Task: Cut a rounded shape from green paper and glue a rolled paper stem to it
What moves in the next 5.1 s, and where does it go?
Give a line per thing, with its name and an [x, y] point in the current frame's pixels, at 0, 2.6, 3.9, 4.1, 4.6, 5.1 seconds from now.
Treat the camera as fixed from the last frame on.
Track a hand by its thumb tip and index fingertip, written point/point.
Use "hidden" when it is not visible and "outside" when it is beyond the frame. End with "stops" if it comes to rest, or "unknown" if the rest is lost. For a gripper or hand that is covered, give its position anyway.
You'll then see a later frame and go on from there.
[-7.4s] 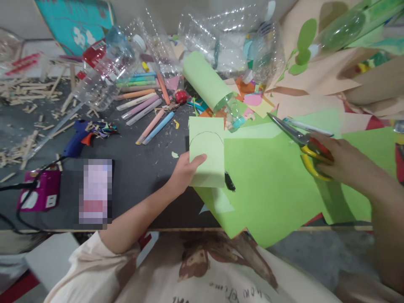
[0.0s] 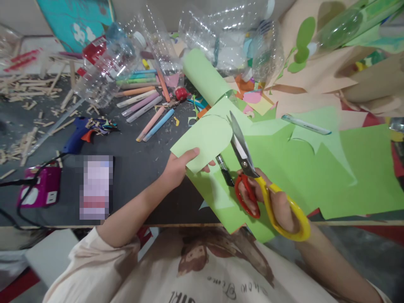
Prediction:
scissors with red and yellow handles: [251, 174] [254, 175] [250, 179] [244, 180] [240, 180] [239, 178]
light green paper piece: [202, 143] [204, 144] [196, 131] [193, 133] [189, 134] [192, 141]
left hand: [203, 148]/[209, 153] [202, 149]/[197, 142] [171, 120]/[188, 125] [199, 145]/[199, 142] [201, 147]/[191, 153] [209, 153]/[191, 163]
right hand: [276, 194]/[243, 186] [282, 205]/[241, 187] [272, 200]/[237, 186] [260, 198]/[233, 186] [281, 220]/[229, 190] [281, 212]/[223, 181]

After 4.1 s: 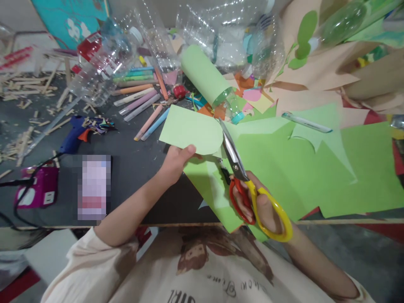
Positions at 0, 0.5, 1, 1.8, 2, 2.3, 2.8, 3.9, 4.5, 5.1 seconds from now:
scissors with red and yellow handles: [244, 179] [239, 179] [239, 177] [241, 179] [243, 180] [244, 181] hidden hidden [295, 141] [297, 140]
light green paper piece: [191, 131] [188, 133] [191, 140] [188, 134] [188, 133] [188, 133] [188, 132] [167, 121] [179, 119] [185, 121]
left hand: [197, 144]/[198, 141] [200, 146]/[190, 152] [208, 152]/[190, 162] [198, 149]/[191, 153] [196, 148]/[190, 151] [195, 146]/[188, 152] [195, 146]/[188, 153] [175, 130]/[170, 129] [183, 132]/[178, 125] [188, 132]/[184, 127]
right hand: [260, 198]/[232, 185] [281, 220]/[228, 189] [281, 213]/[222, 180] [271, 207]/[229, 185] [272, 210]/[231, 185] [271, 213]/[231, 184] unknown

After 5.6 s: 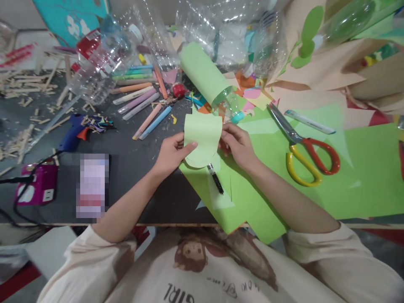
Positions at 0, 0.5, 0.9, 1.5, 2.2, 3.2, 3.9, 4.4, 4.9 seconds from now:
light green paper piece: [202, 141] [203, 151] [200, 150] [203, 137] [204, 142] [204, 156] [203, 150] [204, 141] [207, 138]
left hand: [202, 144]/[199, 140] [205, 145]/[189, 160] [200, 143]/[178, 161] [201, 144]/[201, 139] [202, 147]/[202, 142] [203, 150]/[203, 152] [192, 140]/[192, 142] [195, 142]/[193, 142] [196, 143]/[192, 128]
right hand: [216, 130]/[217, 136] [216, 133]/[225, 143] [211, 140]/[210, 146] [207, 143]/[203, 134] [205, 147]/[202, 138] [203, 152]/[199, 152] [213, 139]/[210, 141] [217, 131]/[212, 110] [209, 143]/[205, 137]

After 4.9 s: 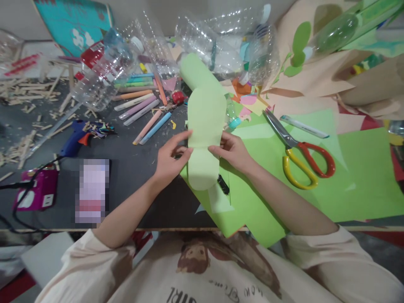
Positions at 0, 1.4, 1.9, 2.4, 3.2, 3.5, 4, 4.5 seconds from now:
scissors with red and yellow handles: [294, 146] [294, 146] [293, 147] [312, 154] [276, 168] [279, 168] [275, 170] [275, 171]
light green paper piece: [205, 143] [203, 146] [202, 145] [200, 145] [203, 150] [202, 149] [207, 155] [209, 156]
left hand: [194, 148]/[191, 133] [199, 156]/[204, 147] [197, 156]/[202, 142] [195, 155]/[200, 139] [200, 161]/[199, 135] [199, 161]/[198, 132] [201, 167]/[202, 138] [202, 168]/[204, 139]
right hand: [207, 147]/[204, 142] [211, 149]/[206, 149] [295, 162]/[294, 142] [295, 157]/[299, 146] [270, 183]/[264, 165] [272, 183]/[268, 167] [269, 186]/[265, 172] [268, 187]/[265, 172]

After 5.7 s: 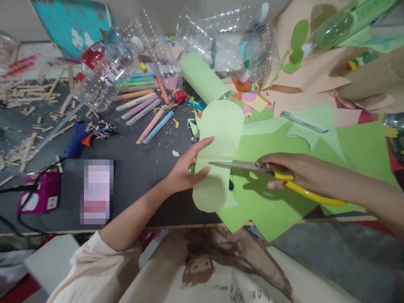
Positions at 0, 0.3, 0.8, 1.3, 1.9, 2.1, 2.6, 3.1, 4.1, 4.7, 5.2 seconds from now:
scissors with red and yellow handles: [266, 168] [266, 168] [264, 169] [258, 171] [258, 171] [259, 172] [263, 161] [287, 127] [290, 124] stops
light green paper piece: [216, 157] [216, 156] [216, 157] [219, 160] [219, 160] [219, 160] [202, 139] [193, 140] [181, 138] [182, 136] [182, 140]
black pen: [231, 184] [231, 184] [231, 184] [231, 184] [231, 184] [231, 184] [231, 184] [231, 184] [231, 184] [216, 162] [235, 126]
left hand: [210, 168]/[212, 138] [210, 167]/[213, 138] [210, 167]/[214, 139] [209, 170]/[217, 142] [212, 171]/[219, 142] [213, 170]/[219, 142] [199, 151]/[196, 124] [180, 141]/[188, 142] [173, 136]/[175, 122] [187, 140]/[184, 127] [191, 141]/[191, 129]
right hand: [261, 186]/[259, 174] [260, 187]/[259, 174] [259, 184]/[258, 173] [251, 186]/[248, 172] [250, 186]/[251, 176] [251, 187]/[251, 176] [254, 171]/[256, 163] [286, 132]/[279, 128] [244, 151]/[240, 141] [220, 170]/[211, 157] [238, 145]/[230, 141]

